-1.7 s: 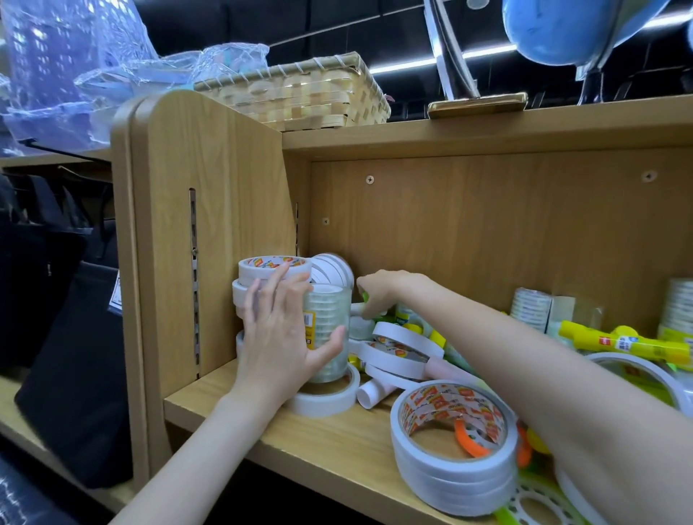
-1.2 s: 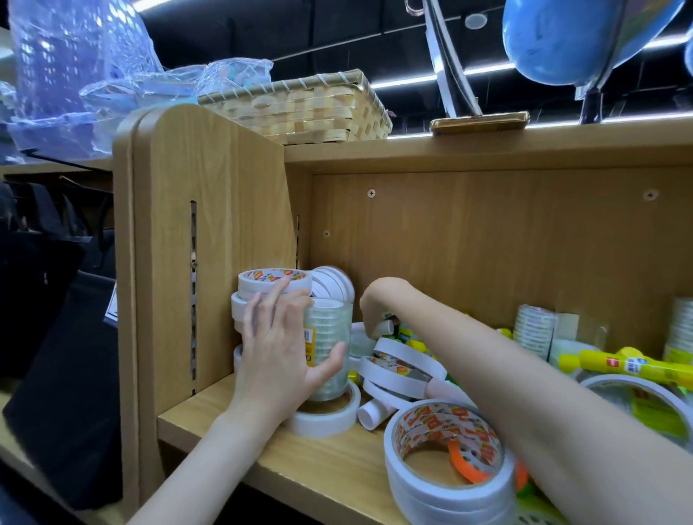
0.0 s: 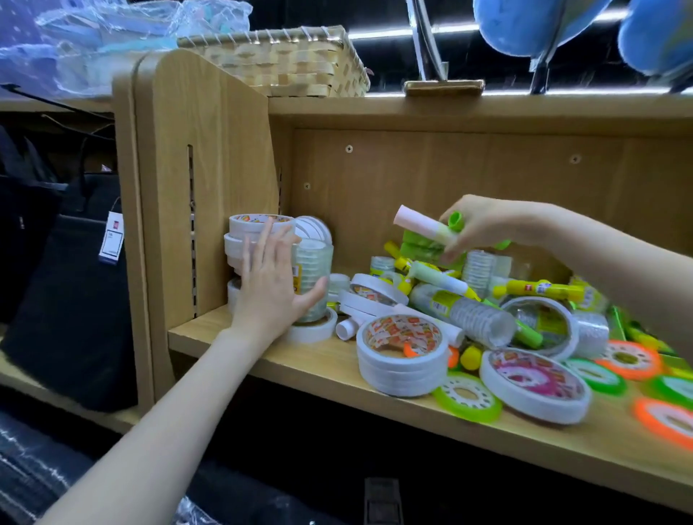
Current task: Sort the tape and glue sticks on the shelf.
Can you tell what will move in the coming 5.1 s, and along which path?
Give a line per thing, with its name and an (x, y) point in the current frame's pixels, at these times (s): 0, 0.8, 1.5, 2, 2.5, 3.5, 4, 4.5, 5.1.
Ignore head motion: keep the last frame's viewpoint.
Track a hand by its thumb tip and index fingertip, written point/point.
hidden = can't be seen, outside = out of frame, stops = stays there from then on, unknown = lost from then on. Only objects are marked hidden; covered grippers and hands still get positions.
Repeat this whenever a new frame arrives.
bunch of pink and green glue sticks: (430, 231) (489, 238) outside outside outside hidden hidden hidden hidden
white tape roll: (534, 385) (534, 385) (534, 385) (534, 385) (534, 385) (534, 385) (534, 385) (528, 385) (549, 309)
green tape roll: (674, 390) (674, 390) (674, 390) (674, 390) (674, 390) outside outside (648, 408) (648, 408)
left hand: (325, 277)/(297, 239) (364, 269)/(354, 235) (660, 274)/(663, 272) outside outside (651, 333)/(624, 333) (558, 378)/(530, 367) (504, 357)/(479, 350) (540, 394)/(501, 334)
right hand: (439, 264)/(441, 251) (486, 279)/(495, 266) outside outside outside outside/(673, 391) outside/(658, 402) (575, 421)/(548, 387) (592, 296)/(582, 314)

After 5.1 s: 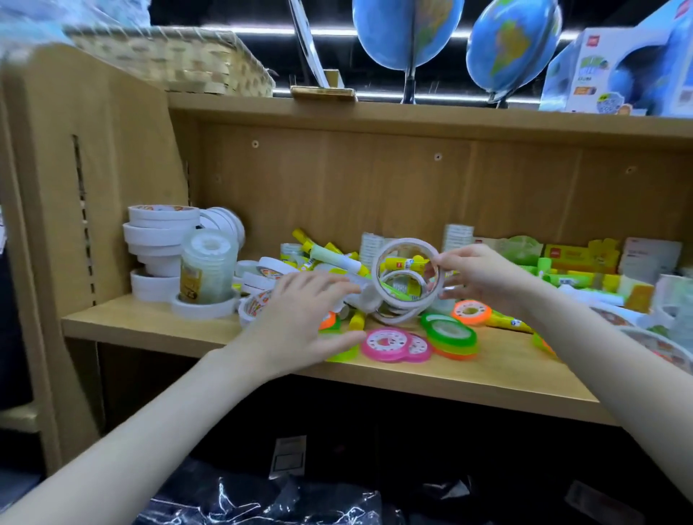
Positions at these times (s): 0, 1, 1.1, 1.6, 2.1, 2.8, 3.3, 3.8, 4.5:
white tape roll: (407, 274) (458, 272) (454, 263) (437, 268) (424, 285) (457, 275) (305, 237) (290, 289) (299, 246)
white tape roll with green core print: (402, 297) (402, 297) (402, 297) (402, 297) (408, 282) (452, 275) (300, 222) (285, 262) (300, 218)
stack of white tape rolls: (257, 310) (257, 310) (257, 310) (257, 310) (257, 310) (257, 310) (257, 310) (283, 315) (294, 269)
left hand: (370, 329)/(359, 293) (389, 323)/(374, 295) (385, 323)/(375, 296) (413, 321)/(419, 299) (411, 338)/(412, 305) (416, 319)/(402, 289) (225, 288)/(221, 267) (252, 327)/(238, 290) (230, 269)/(210, 226)
right hand: (430, 260)/(424, 274) (456, 257)/(451, 244) (456, 249)/(452, 235) (447, 250)/(434, 240) (422, 265)/(427, 253) (450, 263)/(450, 254) (300, 236)/(300, 206) (283, 326)/(285, 284) (299, 271)/(308, 250)

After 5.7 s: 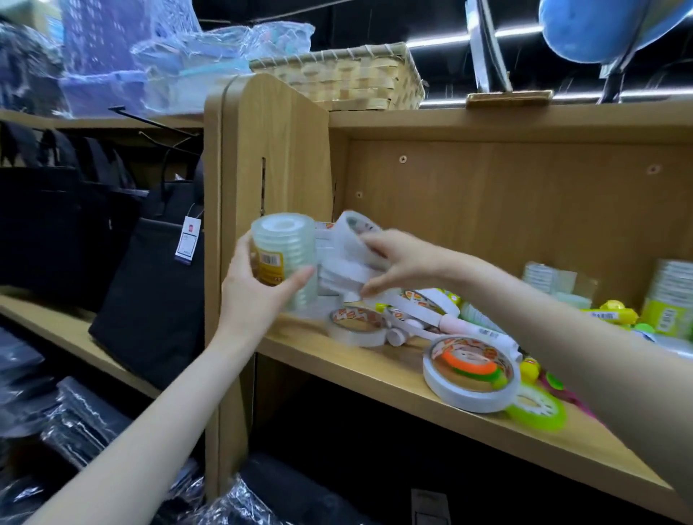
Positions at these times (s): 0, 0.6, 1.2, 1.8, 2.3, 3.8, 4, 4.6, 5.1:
wide clear tape pack with yellow label: (285, 260) (299, 287) (292, 299) stops
white tape roll: (352, 263) (358, 295) stops
white tape roll with green core print: (360, 238) (360, 278) stops
stack of white tape rolls: (344, 284) (355, 315) (363, 312) (364, 314) (365, 312) (356, 311) stops
white tape roll with orange core print: (471, 372) (471, 372) (471, 372) (471, 372) (471, 372) (437, 346) stops
thin white tape roll: (429, 303) (429, 303) (429, 303) (429, 303) (416, 296) (398, 272) (404, 278) (427, 221) (408, 258)
short stack of small clear tape rolls: hidden hidden (397, 285) (507, 315) (494, 332) stops
left hand: (312, 267)/(266, 223) (336, 287)/(317, 240) (373, 305)/(340, 284) (367, 329)/(357, 275) (367, 318)/(372, 266) (435, 361)/(409, 325) (434, 361)/(407, 328) (433, 356)/(397, 340) (385, 257)/(376, 238)
right hand: (361, 298)/(362, 275) (369, 284)/(365, 276) (387, 279)/(391, 275) (505, 312)/(508, 309) (416, 323)/(405, 274) (396, 284)/(378, 266) (398, 278)/(384, 267) (440, 223)/(436, 219) (387, 244)/(393, 232)

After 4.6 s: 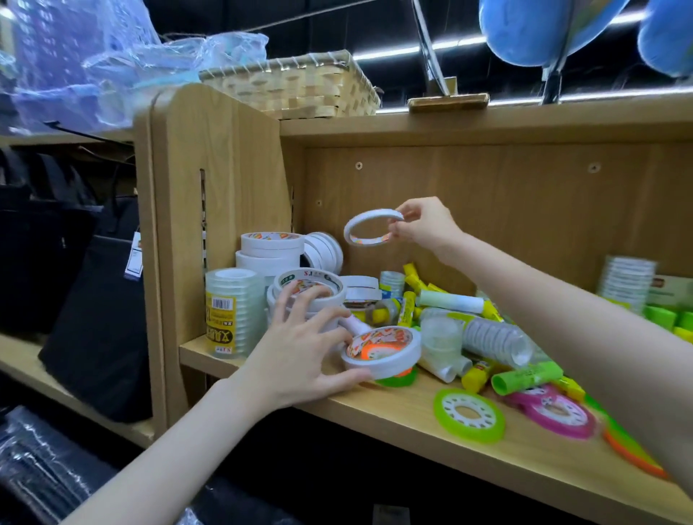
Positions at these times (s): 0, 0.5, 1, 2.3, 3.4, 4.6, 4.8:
white tape roll: (306, 303) (306, 303) (306, 303) (306, 303) (306, 305) (275, 222) (275, 222)
white tape roll with green core print: (310, 288) (310, 288) (310, 288) (310, 288) (309, 288) (280, 207) (280, 207)
thin white tape roll: (374, 227) (362, 266) stops
bundle of thin white tape rolls: (323, 253) (323, 253) (316, 247) (310, 234) (330, 255) stops
left hand: (374, 366)/(346, 351) (322, 267)/(320, 246) (291, 267)/(289, 247) (295, 258)/(290, 246) (264, 316)/(259, 268) (264, 324)/(224, 254) (264, 323)/(226, 256)
right hand: (392, 228)/(388, 224) (341, 252)/(349, 239) (305, 270)/(324, 225) (326, 274)/(299, 226) (315, 341)/(332, 321) (305, 217)/(307, 199) (352, 300)/(349, 298)

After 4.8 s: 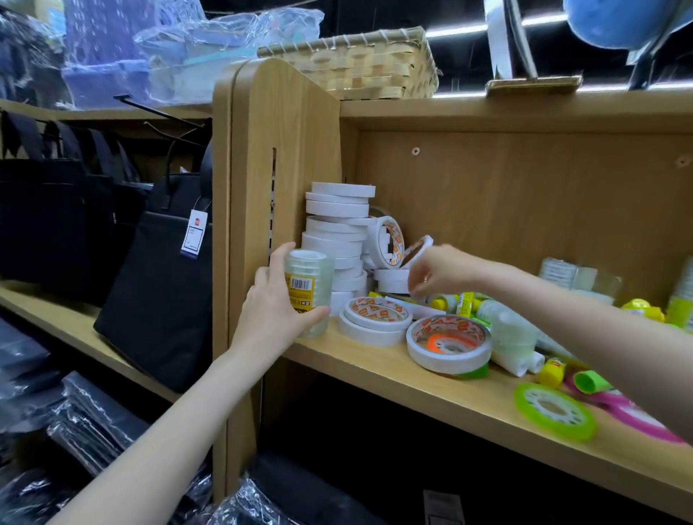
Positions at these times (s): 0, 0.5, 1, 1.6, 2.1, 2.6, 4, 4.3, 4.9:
white and yellow glue sticks: hidden hidden (378, 292) (476, 269) (502, 249) (461, 259) outside outside outside
left hand: (330, 306)/(294, 238) (340, 276)/(320, 233) (381, 333)/(371, 336) (430, 290)/(438, 275) (442, 290)/(449, 286) (461, 289)/(457, 289) outside outside outside
right hand: (412, 288)/(408, 287) (427, 294)/(421, 280) (395, 304)/(388, 299) (481, 284)/(477, 285) (497, 267)/(496, 257) (465, 276)/(462, 262) outside outside outside

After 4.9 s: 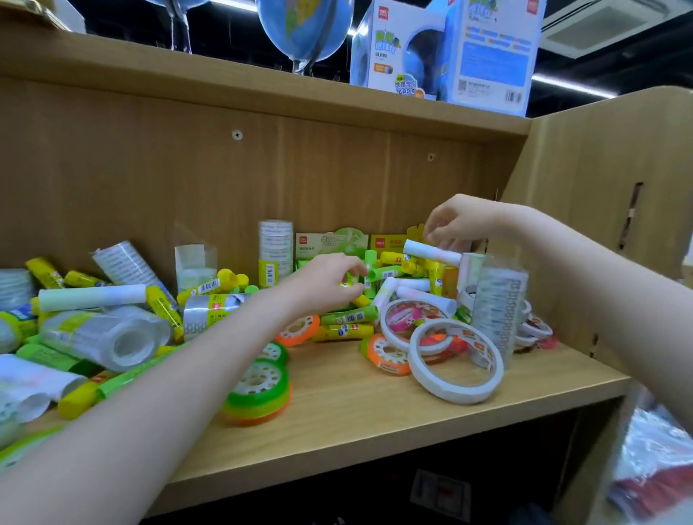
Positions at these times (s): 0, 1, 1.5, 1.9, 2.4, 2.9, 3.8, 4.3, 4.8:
pair of thin white tape rolls: (444, 350) (330, 270) outside outside outside outside stops
long sleeve of small clear tape rolls: (95, 337) (95, 337) (95, 337) (95, 337) (95, 337) (95, 339) (88, 298) (43, 279) (43, 279)
pale pink glue stick: (26, 378) (26, 378) (26, 378) (26, 378) (26, 378) (26, 378) (26, 378) outside outside
left hand: (364, 281)/(369, 269) (175, 315)/(190, 299) outside outside outside outside outside outside outside
right hand: (430, 237)/(426, 242) (313, 244)/(318, 239) outside outside outside (77, 371)/(72, 326) (60, 272)/(77, 236) outside outside

